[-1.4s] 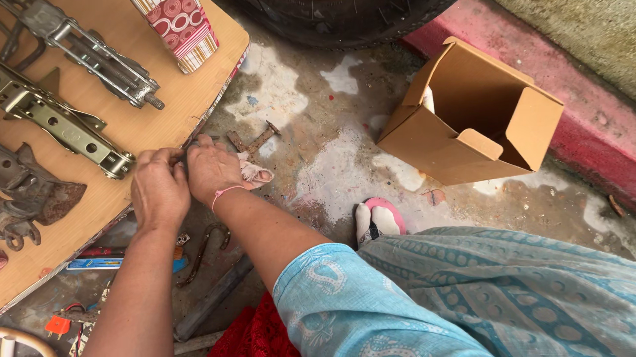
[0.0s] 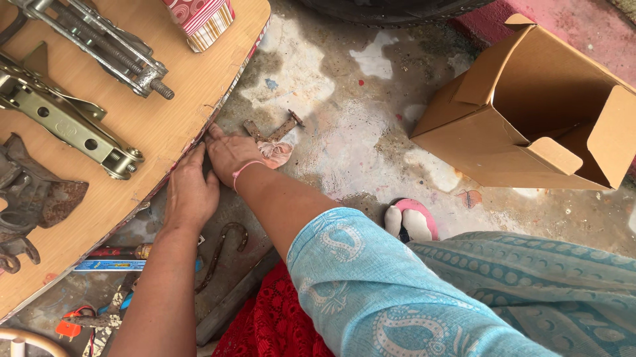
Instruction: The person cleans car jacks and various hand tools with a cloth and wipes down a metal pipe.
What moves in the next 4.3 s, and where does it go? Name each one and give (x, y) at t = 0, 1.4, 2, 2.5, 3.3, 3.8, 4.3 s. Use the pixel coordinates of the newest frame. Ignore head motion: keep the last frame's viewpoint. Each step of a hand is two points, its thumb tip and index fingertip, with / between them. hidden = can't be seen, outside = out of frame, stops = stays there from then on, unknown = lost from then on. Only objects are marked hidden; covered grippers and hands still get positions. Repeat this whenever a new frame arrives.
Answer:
peach cleaning cloth: (275, 154) (302, 155) (315, 147) (305, 151) (206, 245) (140, 225) (103, 186)
left hand: (210, 172)/(200, 140) (207, 191)/(198, 169) (211, 216)/(198, 195) (223, 187)/(208, 169) (182, 214)/(190, 207) (133, 238)/(146, 235) (156, 251)/(165, 232)
right hand: (224, 160)/(211, 135) (256, 163)/(251, 155) (262, 152)/(257, 142) (250, 160)/(251, 156) (167, 207)/(198, 200) (113, 255)/(179, 171) (109, 207)/(142, 173)

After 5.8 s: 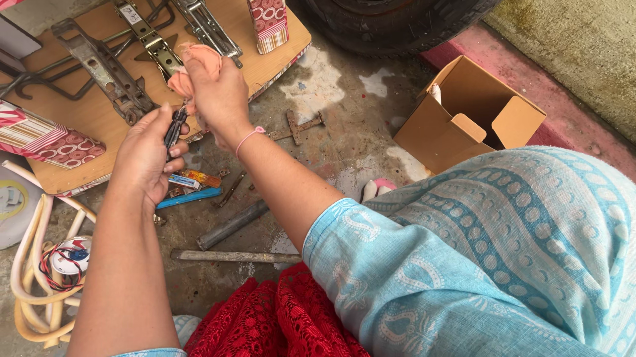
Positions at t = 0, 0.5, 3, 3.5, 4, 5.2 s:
peach cleaning cloth: (197, 63) (193, 67) hidden hidden outside outside
right hand: (187, 57)/(195, 71) (181, 68)/(184, 59) unknown

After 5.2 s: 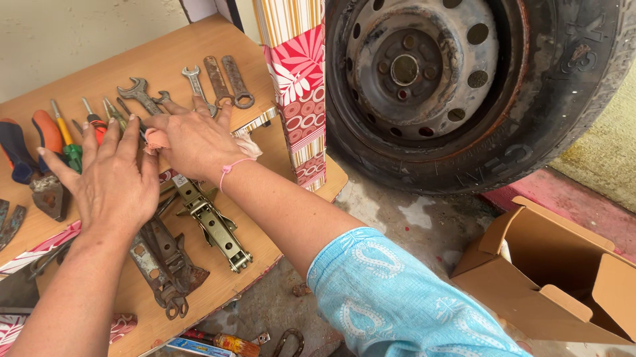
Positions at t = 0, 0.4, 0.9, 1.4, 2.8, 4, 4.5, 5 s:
peach cleaning cloth: (244, 145) (267, 142) (274, 139) (270, 137) (245, 136) (212, 161) (221, 158) (242, 151)
left hand: (149, 150)/(129, 119) (154, 137)/(146, 123) (176, 135)/(167, 127) (171, 134)/(168, 115) (132, 155)/(89, 122) (59, 170)/(20, 146) (80, 176)/(30, 146) (79, 196)/(16, 156)
right hand: (157, 147)/(148, 117) (182, 126)/(195, 113) (194, 123)/(201, 104) (181, 132)/(180, 110) (164, 160)/(129, 118) (140, 201)/(70, 151) (155, 197)/(86, 148) (175, 187)/(111, 145)

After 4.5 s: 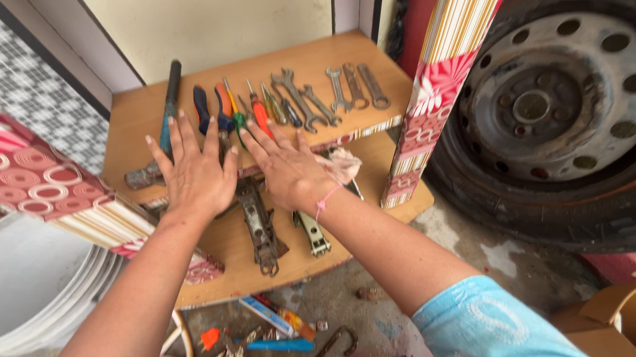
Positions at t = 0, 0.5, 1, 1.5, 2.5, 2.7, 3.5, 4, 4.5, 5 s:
peach cleaning cloth: (341, 165) (363, 164) (359, 170) (353, 208) outside outside outside outside outside outside
left hand: (235, 152)/(209, 121) (232, 167)/(202, 126) (238, 186)/(213, 136) (242, 222)/(204, 168) (275, 340)/(253, 299) (278, 354)/(257, 311) outside/(273, 345) outside outside outside
right hand: (280, 183)/(247, 132) (299, 179)/(265, 134) (287, 192)/(248, 141) (268, 221)/(227, 166) (291, 355)/(269, 307) outside/(272, 321) outside outside outside outside

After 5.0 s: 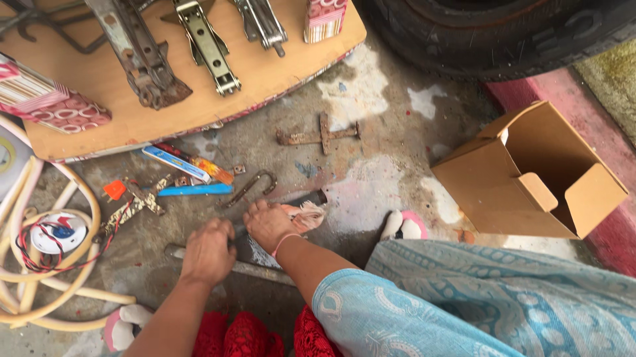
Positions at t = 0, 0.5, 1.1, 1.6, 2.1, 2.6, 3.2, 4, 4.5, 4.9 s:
peach cleaning cloth: (306, 215) (311, 215) (310, 203) (330, 188) (286, 181) (299, 171) (318, 183) (287, 149) (264, 174) (298, 153)
long whitish metal pipe: (250, 269) (255, 269) (235, 218) (245, 203) (181, 185) (189, 148) (240, 186) (255, 144) (255, 142) (251, 124)
dark gray metal pipe: (273, 214) (263, 216) (248, 192) (274, 178) (288, 170) stops
left hand: (231, 248)/(227, 233) (229, 270)/(242, 256) (217, 222)/(213, 211) (184, 226)/(198, 197) (135, 189)/(157, 162) (155, 113)/(132, 54) (160, 172)/(129, 170) (183, 177)/(144, 164) (208, 187)/(197, 179) (217, 180)/(210, 195)
right hand: (255, 228)/(253, 219) (258, 217)/(257, 207) (247, 201)/(249, 181) (272, 177)/(275, 163) (204, 190)/(205, 174) (217, 160)/(218, 149) (262, 187)/(256, 179) (232, 166)/(228, 156) (200, 172)/(194, 156) (234, 138)/(228, 126)

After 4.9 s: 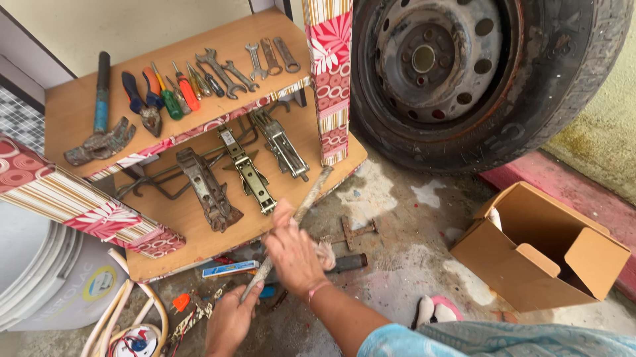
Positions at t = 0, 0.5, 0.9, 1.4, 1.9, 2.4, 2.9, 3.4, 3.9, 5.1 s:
peach cleaning cloth: (320, 254) (230, 254) (242, 268) (226, 275) (207, 177) (201, 261) (195, 235) (250, 279) outside (218, 304)
long whitish metal pipe: (283, 238) (226, 226) (200, 242) (199, 253) (207, 231) (202, 222) (157, 221) (183, 252) (190, 245) (194, 241)
left hand: (259, 285)/(253, 300) (235, 292)/(241, 291) (216, 298)/(233, 295) (210, 298)/(228, 293) (211, 312)/(231, 322) (186, 286)/(209, 265) (167, 218)/(165, 212) (118, 225)/(128, 203) (193, 237)/(185, 226) (198, 249)/(207, 253)
right hand: (272, 249)/(267, 241) (227, 285)/(222, 270) (211, 283)/(203, 252) (214, 279)/(214, 266) (192, 190)/(211, 164) (210, 263)/(220, 237) (197, 259)/(194, 224) (244, 297)/(249, 270) (266, 343)/(267, 323) (193, 285)/(206, 260)

